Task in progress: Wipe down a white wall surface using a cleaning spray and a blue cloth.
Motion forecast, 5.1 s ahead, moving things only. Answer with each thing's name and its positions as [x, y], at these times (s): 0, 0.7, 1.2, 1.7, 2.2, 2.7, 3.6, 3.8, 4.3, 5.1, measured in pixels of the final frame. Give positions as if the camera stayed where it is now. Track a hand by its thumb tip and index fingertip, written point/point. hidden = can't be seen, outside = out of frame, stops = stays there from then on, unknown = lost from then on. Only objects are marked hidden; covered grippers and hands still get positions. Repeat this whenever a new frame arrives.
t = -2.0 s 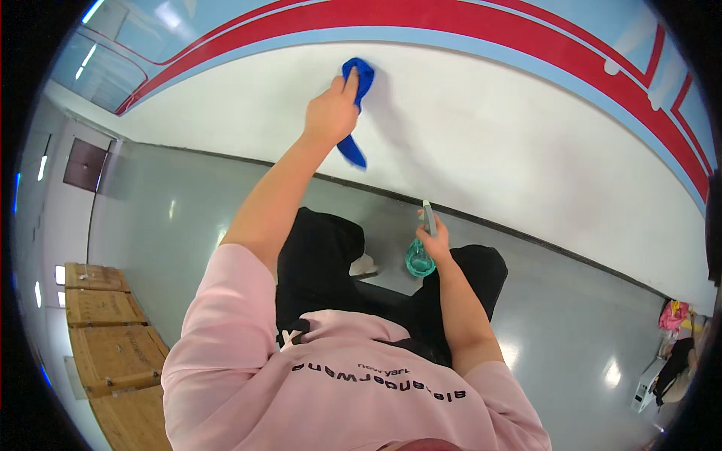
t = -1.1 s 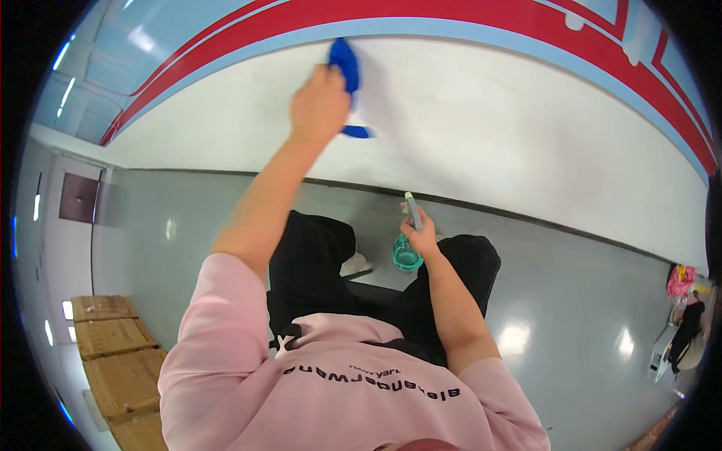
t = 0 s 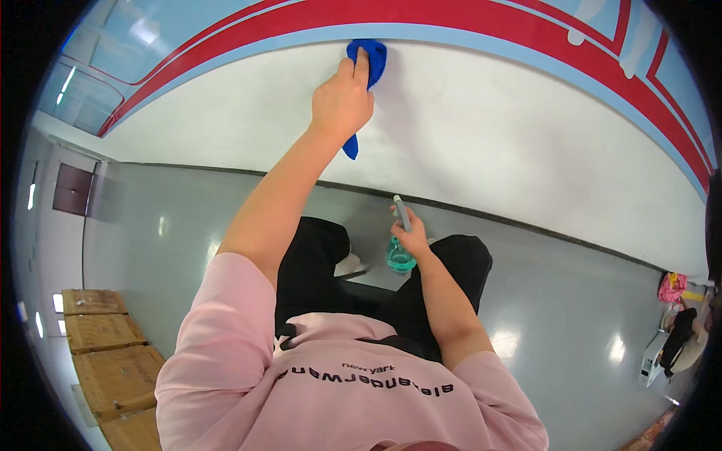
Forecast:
blue cloth: [368, 77] [448, 81] [426, 129] [484, 146] [473, 161] [463, 160] [402, 204] [407, 206] [451, 116] [436, 126]
green spray bottle: [400, 246] [401, 248] [396, 250] [393, 247] [392, 245] [427, 228] [420, 241] stops
left hand: [358, 93]/[354, 53] [430, 100]/[447, 62] [402, 138]/[429, 116] [467, 152]/[491, 137] [456, 160]/[480, 148] [443, 151]/[469, 142] [411, 191]/[413, 178] [416, 194]/[423, 181] [479, 135]/[506, 129] [456, 138]/[479, 131]
right hand: [389, 227]/[390, 209] [389, 228]/[391, 209] [385, 230]/[389, 212] [388, 223]/[393, 206] [387, 220]/[394, 204] [432, 211]/[451, 196] [413, 220]/[419, 201] [415, 216]/[424, 198] [417, 212]/[426, 193] [421, 213]/[431, 196]

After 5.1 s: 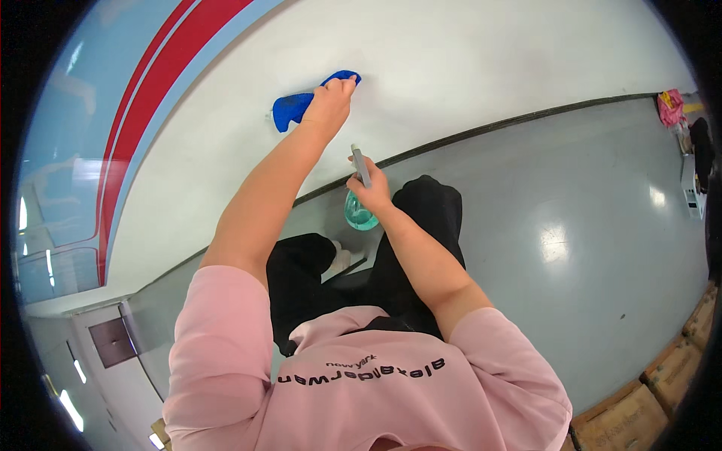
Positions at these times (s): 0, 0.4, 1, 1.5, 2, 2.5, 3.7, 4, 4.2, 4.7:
blue cloth: [305, 103] [319, 66] [354, 60] [374, 76] [317, 128] [345, 107] [334, 202] [332, 225] [320, 236] [333, 236]
green spray bottle: [360, 201] [356, 202] [351, 206] [355, 209] [361, 202] [352, 201] [339, 256] [340, 265] [341, 262] [329, 275]
left hand: [329, 99]/[345, 77] [357, 57]/[376, 30] [368, 70]/[390, 50] [402, 79]/[409, 65] [339, 129]/[340, 122] [349, 120]/[362, 98] [356, 266]/[322, 224] [334, 256]/[326, 227] [327, 255]/[325, 225] [316, 274]/[318, 229]
right hand: [346, 180]/[348, 159] [341, 182]/[343, 161] [339, 182]/[345, 162] [340, 183]/[348, 163] [363, 171]/[373, 161] [349, 172]/[361, 161] [319, 252]/[320, 214] [324, 260]/[317, 216] [326, 248]/[310, 218] [327, 232]/[323, 221]

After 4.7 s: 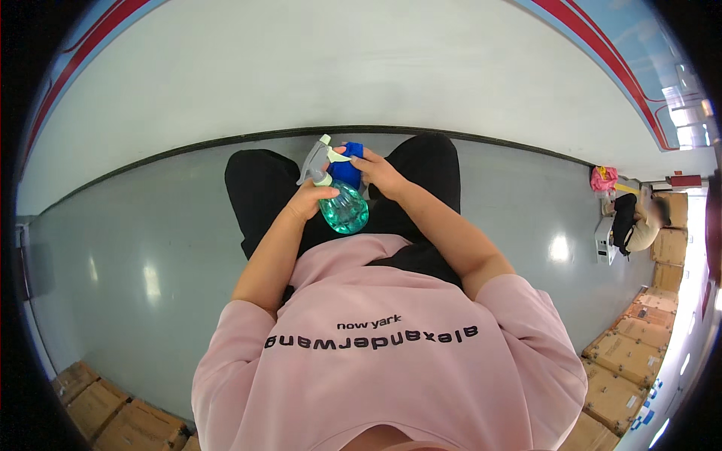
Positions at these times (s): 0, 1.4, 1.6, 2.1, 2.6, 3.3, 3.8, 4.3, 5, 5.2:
blue cloth: [346, 167] [357, 123] [363, 127] [355, 132] [317, 118] [349, 115] [328, 108] [343, 102] [323, 106] [324, 113]
green spray bottle: [341, 200] [327, 183] [332, 179] [333, 179] [327, 183] [337, 174] [331, 179] [335, 176] [339, 182] [343, 186]
left hand: [333, 193]/[342, 154] [339, 176]/[337, 147] [346, 175]/[345, 144] [346, 174]/[344, 142] [338, 178]/[332, 146] [344, 172]/[341, 137] [340, 176]/[337, 141] [346, 174]/[344, 139] [346, 179]/[348, 146] [351, 186]/[354, 153]
right hand: [347, 160]/[338, 152] [356, 108]/[359, 113] [371, 106]/[372, 112] [361, 113]/[358, 118] [320, 102]/[315, 108] [351, 97]/[347, 103] [331, 91]/[325, 98] [353, 80]/[346, 85] [321, 89]/[315, 96] [329, 94]/[322, 97]

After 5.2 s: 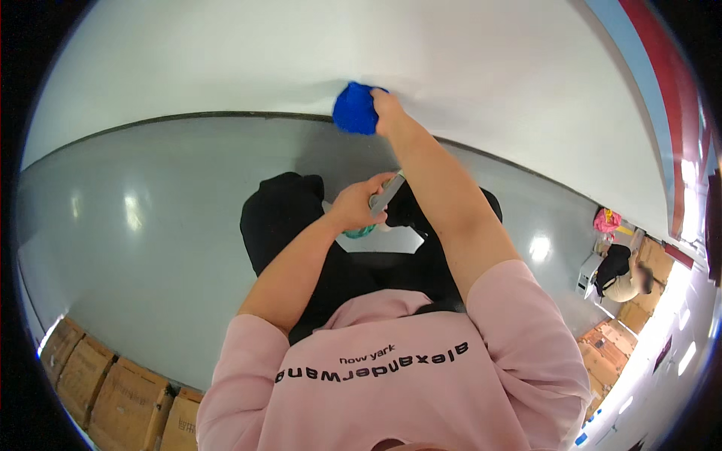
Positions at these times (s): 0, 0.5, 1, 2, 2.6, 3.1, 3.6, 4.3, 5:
blue cloth: [357, 108] [333, 113] [328, 108] [282, 132] [254, 136] [204, 140] [411, 189] [285, 233] [303, 234]
green spray bottle: [368, 215] [346, 218] [340, 230] [305, 250] [301, 260] [297, 251] [298, 236] [263, 260] [261, 260]
left hand: [377, 216]/[387, 177] [365, 237]/[386, 206] [360, 255]/[384, 227] [324, 280]/[351, 250] [322, 289]/[343, 260] [322, 279]/[346, 250] [299, 247]/[323, 213] [251, 259]/[252, 206] [246, 252]/[246, 198]
right hand: [368, 87]/[357, 87] [339, 89]/[330, 92] [332, 92]/[320, 96] [288, 102]/[278, 109] [259, 111]/[251, 116] [200, 116]/[202, 121] [391, 202]/[418, 174] [300, 249]/[299, 232] [311, 252]/[320, 232]

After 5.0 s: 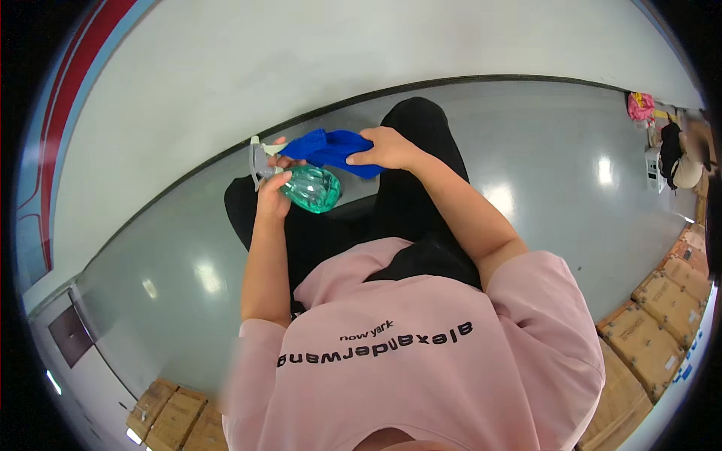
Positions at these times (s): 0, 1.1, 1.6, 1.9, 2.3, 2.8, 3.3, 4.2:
blue cloth: [334, 150] [344, 79] [352, 76] [343, 77] [344, 72] [339, 68] [345, 69] [342, 85]
green spray bottle: [303, 184] [306, 199] [302, 204] [301, 208] stops
left hand: [286, 173]/[279, 137] [300, 194]/[300, 159] [298, 200]/[299, 165] [299, 203]/[300, 169] [298, 203]/[299, 170] stops
right hand: [344, 161]/[353, 152] [345, 56]/[346, 60] [346, 52]/[350, 59] [342, 52]/[350, 64] [342, 51]/[350, 60] [337, 47]/[341, 55] [339, 49]/[352, 61] [332, 64]/[350, 70]

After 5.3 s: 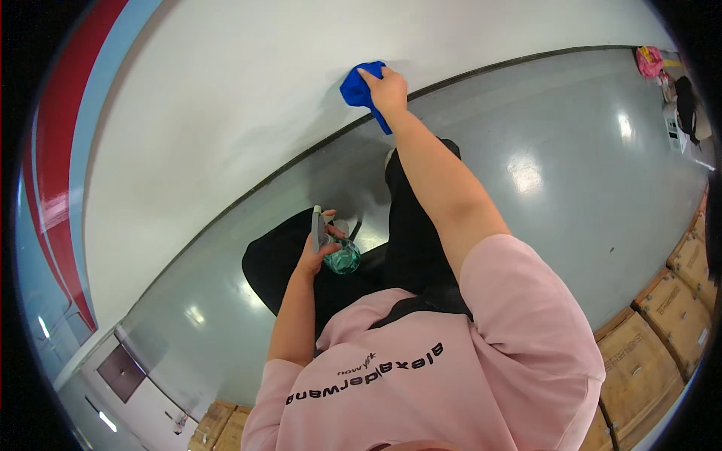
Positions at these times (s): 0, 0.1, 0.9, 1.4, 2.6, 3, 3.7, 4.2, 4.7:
blue cloth: [362, 91] [350, 84] [358, 83] [365, 82] [413, 87] [413, 83] [406, 78] [437, 64] [423, 69]
right hand: [357, 71]/[373, 80] [344, 63]/[356, 71] [359, 44]/[357, 54] [360, 50]/[359, 56] [417, 63]/[422, 67] [408, 57]/[414, 57] [398, 60]/[400, 62] [444, 45]/[439, 50] [443, 40]/[432, 43]

